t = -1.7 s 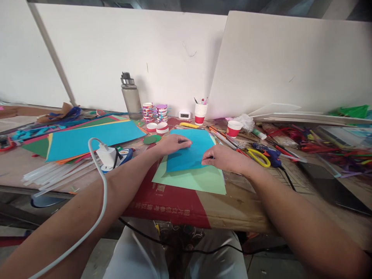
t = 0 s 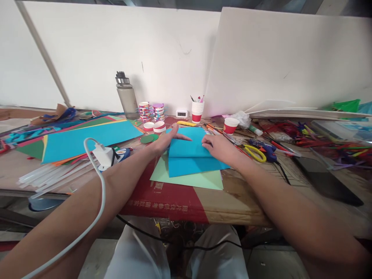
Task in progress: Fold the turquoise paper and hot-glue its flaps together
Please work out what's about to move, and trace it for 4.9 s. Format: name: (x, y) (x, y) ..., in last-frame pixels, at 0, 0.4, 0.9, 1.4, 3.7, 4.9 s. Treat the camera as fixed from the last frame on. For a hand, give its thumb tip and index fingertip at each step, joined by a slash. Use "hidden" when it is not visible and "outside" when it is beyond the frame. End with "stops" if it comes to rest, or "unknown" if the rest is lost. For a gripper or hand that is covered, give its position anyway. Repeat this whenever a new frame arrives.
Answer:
blue hot glue gun: (266, 150) (266, 150) (266, 150) (266, 150) hidden (216, 146)
left hand: (181, 126)/(190, 142) (186, 149)/(181, 149) (185, 151)/(180, 150) (185, 153)/(174, 150) (186, 153)/(184, 145) (187, 152)/(181, 152)
right hand: (203, 145)/(202, 147) (201, 144)/(202, 143) (208, 156)/(206, 148) (205, 146)/(207, 137) unknown

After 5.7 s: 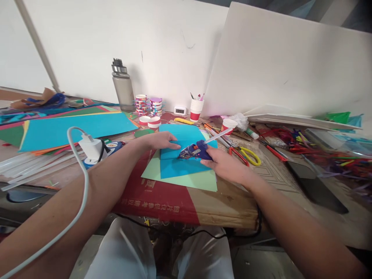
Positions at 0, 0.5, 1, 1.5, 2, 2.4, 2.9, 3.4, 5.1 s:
blue hot glue gun: (196, 151) (193, 151) (187, 151) (192, 151) (206, 147) (216, 146) (221, 146) (226, 145) (209, 148)
right hand: (202, 160)/(199, 156) (198, 161)/(196, 158) (191, 159)/(190, 156) (197, 158)/(198, 159) (209, 156)/(211, 156) (220, 154)/(219, 152) (228, 152)/(224, 149) (232, 153)/(230, 149) (215, 156)/(215, 156)

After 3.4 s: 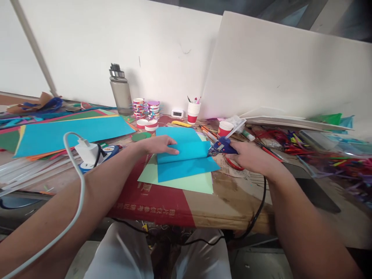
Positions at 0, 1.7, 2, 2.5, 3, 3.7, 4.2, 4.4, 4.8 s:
blue hot glue gun: (222, 147) (206, 151) (207, 150) (207, 150) (185, 154) (179, 155) stops
right hand: (229, 156)/(226, 152) (212, 159)/(212, 158) (212, 160)/(211, 158) (209, 158)/(210, 158) (188, 161)/(190, 160) (183, 162)/(187, 164) (181, 162)/(184, 163) (182, 164)/(187, 167) (181, 164)/(186, 168)

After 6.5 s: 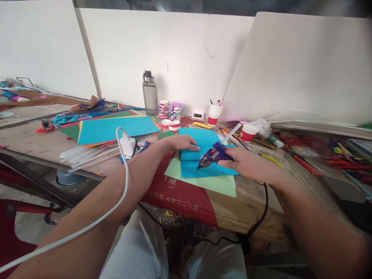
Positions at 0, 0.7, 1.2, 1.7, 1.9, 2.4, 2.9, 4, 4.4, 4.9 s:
blue hot glue gun: (214, 155) (216, 153) (235, 152) (242, 153) (242, 152) (245, 152) (251, 150) (241, 152) (238, 153) (231, 154)
right hand: (217, 161)/(224, 166) (220, 159)/(225, 163) (238, 159)/(244, 162) (244, 159)/(246, 161) (246, 159)/(246, 160) (250, 157)/(251, 159) (254, 157)/(253, 157) (244, 159)/(248, 163) (238, 160)/(242, 164) (232, 161)/(237, 166)

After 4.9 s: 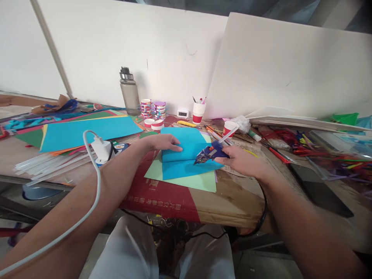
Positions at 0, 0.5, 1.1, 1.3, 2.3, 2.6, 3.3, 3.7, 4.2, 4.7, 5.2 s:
blue hot glue gun: (210, 152) (209, 153) (212, 152) (214, 151) (222, 150) (268, 140) (265, 141) (261, 151) stops
left hand: (184, 151)/(171, 147) (184, 151)/(171, 145) (184, 151)/(171, 146) (184, 151)/(171, 146) (185, 152)/(173, 149) (184, 156)/(185, 151) (194, 146)/(188, 150) (197, 166)/(195, 143) (196, 167)/(193, 143) (196, 171)/(194, 146) (196, 168)/(193, 146)
right hand: (213, 159)/(219, 162) (211, 160)/(218, 165) (215, 158)/(219, 161) (218, 157)/(222, 161) (225, 156)/(232, 159) (259, 137)/(265, 143) (257, 141)/(258, 144) (182, 148)/(188, 135) (187, 154)/(192, 141) (194, 159)/(198, 146) (188, 146)/(192, 133)

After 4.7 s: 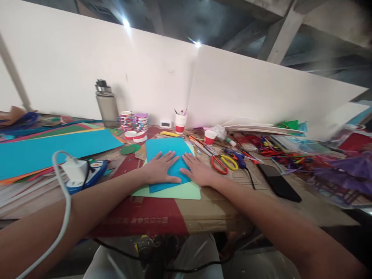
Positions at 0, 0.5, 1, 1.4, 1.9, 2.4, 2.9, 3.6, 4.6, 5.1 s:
left hand: (181, 182)/(179, 158) (181, 180)/(177, 158) (183, 182)/(178, 157) (179, 184)/(175, 159) (176, 186)/(174, 162) (180, 168)/(174, 154) (180, 170)/(174, 156) (179, 170)/(172, 156) (172, 158)/(172, 154) (157, 152)/(152, 148)
right hand: (179, 170)/(182, 157) (172, 159)/(176, 145) (174, 172)/(178, 157) (177, 173)/(180, 159) unknown

